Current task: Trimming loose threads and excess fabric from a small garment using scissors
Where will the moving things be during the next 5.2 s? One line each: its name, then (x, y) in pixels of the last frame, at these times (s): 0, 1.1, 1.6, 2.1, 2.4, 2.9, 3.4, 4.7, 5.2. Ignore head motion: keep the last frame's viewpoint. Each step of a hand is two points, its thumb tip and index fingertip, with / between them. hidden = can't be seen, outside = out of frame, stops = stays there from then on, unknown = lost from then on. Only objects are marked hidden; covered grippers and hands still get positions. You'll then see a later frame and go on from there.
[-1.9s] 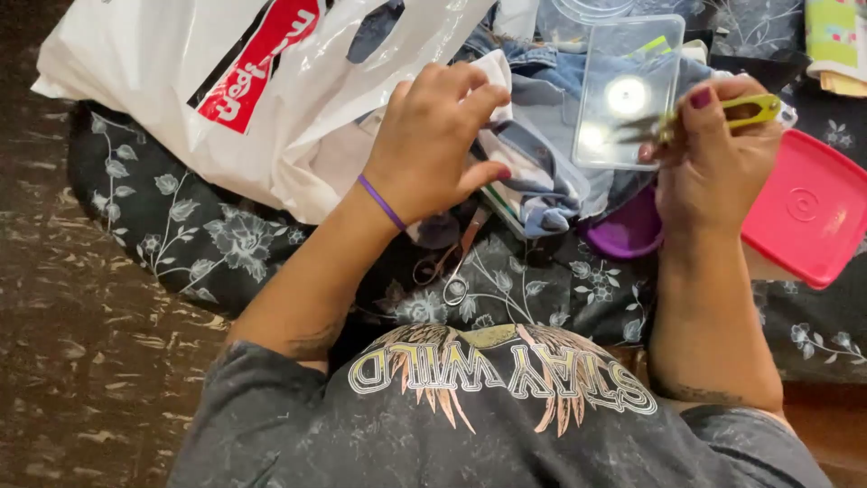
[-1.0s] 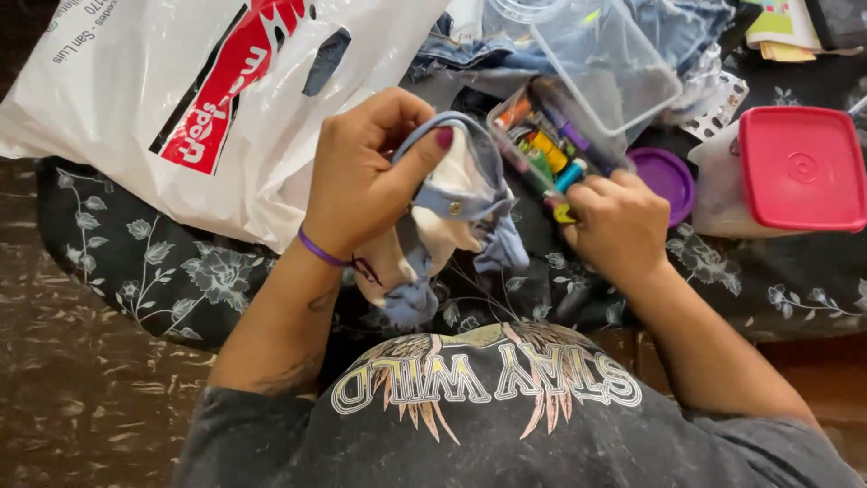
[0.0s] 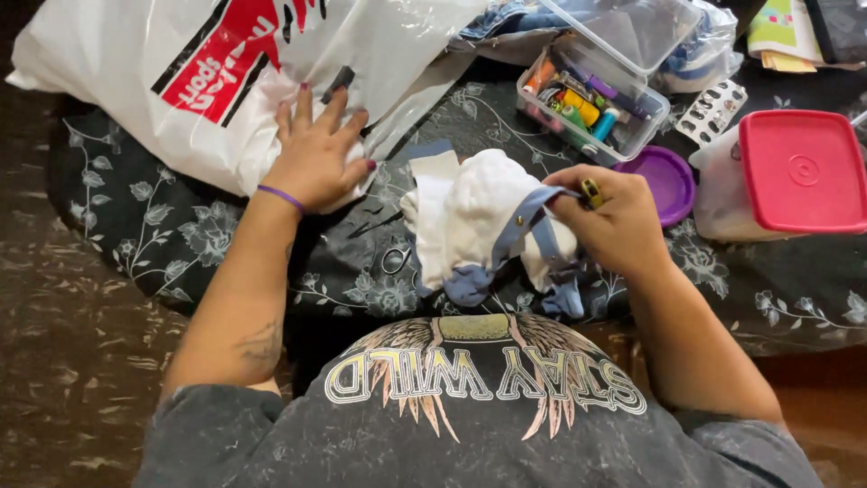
white baby garment with blue trim: (490, 224) (494, 210) (499, 208) (500, 191) (486, 194) (473, 198) (473, 202) (474, 210) (474, 212)
yellow thread snips: (592, 192) (608, 141) (596, 136) (638, 124) (606, 115) (572, 161) (549, 174) (547, 184) (546, 186)
white plastic bag with red logo: (237, 68) (275, 54) stops
left hand: (375, 159)/(367, 109) (446, 173)/(464, 154) (527, 157)/(530, 160) (519, 145)/(535, 140) (529, 156)/(526, 143) (515, 158)/(525, 147) (514, 165)/(525, 158) (521, 173)/(531, 170) (517, 174)/(532, 171)
right hand: (552, 198)/(543, 194) (544, 178)/(552, 170) (547, 147)/(552, 155) (645, 101)/(635, 107) (607, 133)/(613, 102) (585, 138)/(555, 167) (562, 158)/(554, 196) (559, 172)/(555, 199) (557, 174)/(551, 199)

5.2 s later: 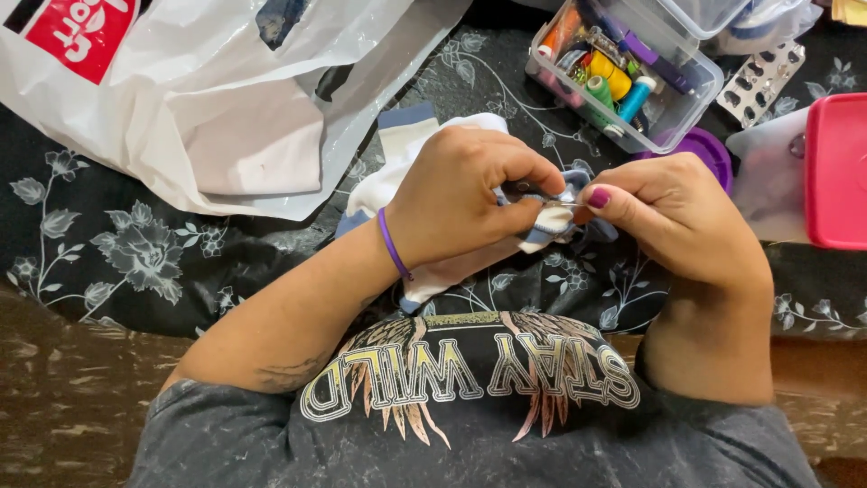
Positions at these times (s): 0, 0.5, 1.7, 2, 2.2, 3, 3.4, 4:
white baby garment with blue trim: (481, 251) (483, 252) (486, 248) (487, 250) (487, 250) (487, 253) (492, 247) (497, 242)
yellow thread snips: (569, 203) (561, 203) (562, 200) (569, 200) (568, 200) (563, 201) (579, 195) (587, 190)
left hand: (537, 197)/(557, 194) (540, 200)/(559, 197) (541, 196)/(556, 194) (548, 200)/(559, 193) (557, 200)/(559, 193) (555, 207)/(559, 197) (558, 198)/(563, 186) (560, 188)/(572, 167)
right hand: (587, 193)/(572, 216) (578, 195)/(585, 225) (575, 192)/(570, 226) (585, 191)/(585, 224) (587, 192)/(584, 224) (570, 192)/(581, 231) (595, 186)/(600, 227) (606, 178)/(597, 226)

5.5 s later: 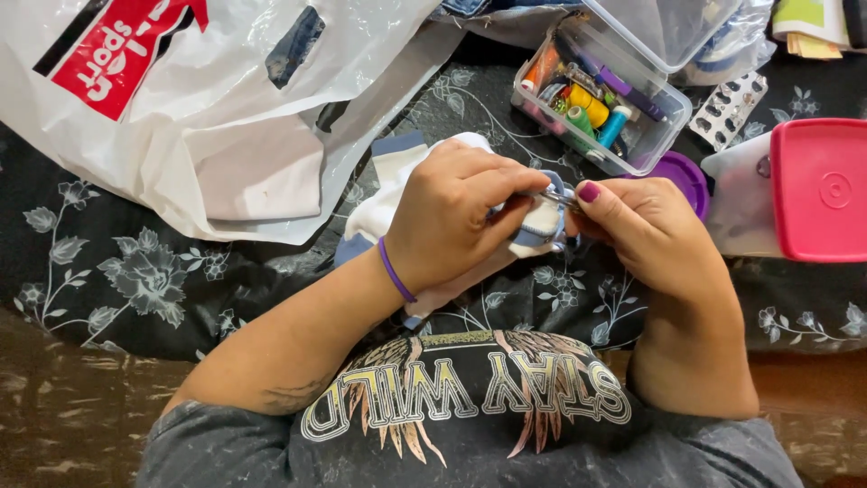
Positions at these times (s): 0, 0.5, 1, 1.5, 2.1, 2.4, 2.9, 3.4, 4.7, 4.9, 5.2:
left hand: (538, 198)/(544, 182) (537, 196)/(543, 181) (537, 196)/(543, 182) (528, 191)/(537, 173) (528, 195)/(538, 169) (529, 191)/(539, 166) (525, 185)/(536, 162) (523, 185)/(533, 163) (522, 189)/(543, 155) (523, 190)/(544, 158) (522, 194)/(547, 162)
right hand: (581, 186)/(571, 238) (579, 187)/(566, 234) (578, 184)/(564, 235) (578, 184)/(555, 212) (573, 180)/(570, 234) (570, 181)/(569, 237) (569, 178)/(575, 237) (571, 178)/(568, 235) (568, 190)/(561, 191) (564, 195)/(566, 191) (563, 201)/(568, 194)

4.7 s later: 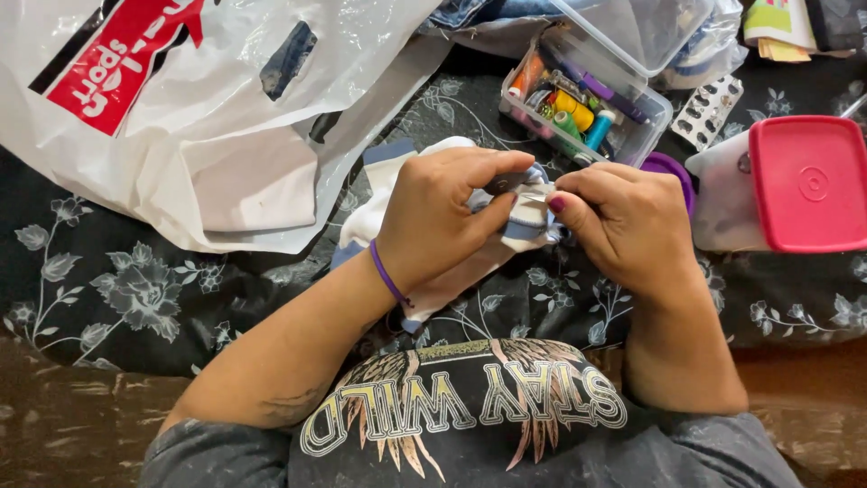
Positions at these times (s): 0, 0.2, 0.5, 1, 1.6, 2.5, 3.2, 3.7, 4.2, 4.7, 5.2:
left hand: (513, 193)/(532, 159) (513, 194)/(533, 162) (513, 198)/(536, 165) (519, 198)/(534, 171) (522, 204)/(536, 175) (514, 199)/(536, 165) (516, 199)/(541, 163) (518, 195)/(540, 163) (526, 203)/(546, 173) (521, 195)/(541, 168) (522, 206)/(540, 175)

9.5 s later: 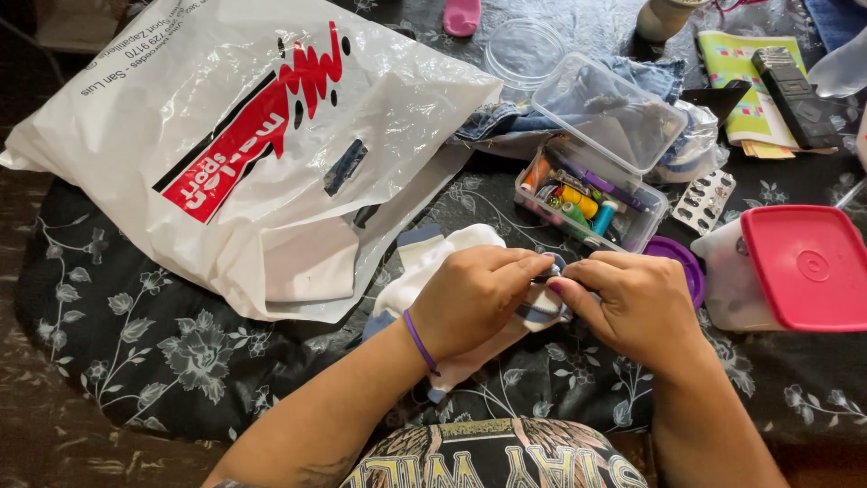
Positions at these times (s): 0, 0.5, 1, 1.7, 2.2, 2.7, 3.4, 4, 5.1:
white baby garment with blue trim: (490, 336) (490, 335) (491, 334) (490, 335) (493, 334) (494, 323) (512, 310) (498, 336) (494, 329)
yellow thread snips: (547, 278) (548, 279) (548, 276) (547, 276) (548, 275) (591, 260) (634, 273) (605, 273) (549, 309)
left hand: (532, 273)/(552, 259) (533, 275)/(550, 255) (532, 272)/(550, 253) (534, 271)/(551, 251) (534, 276)/(549, 250) (532, 265)/(539, 243) (537, 274)/(505, 259) (554, 281)/(552, 276) (532, 267)/(513, 240)
right hand: (556, 281)/(565, 285) (559, 277)/(569, 286) (560, 279)/(568, 277) (557, 276)/(566, 278) (561, 275)/(568, 280) (609, 252)/(574, 292) (592, 253)/(603, 259) (565, 248)/(567, 253) (567, 287)/(529, 315)

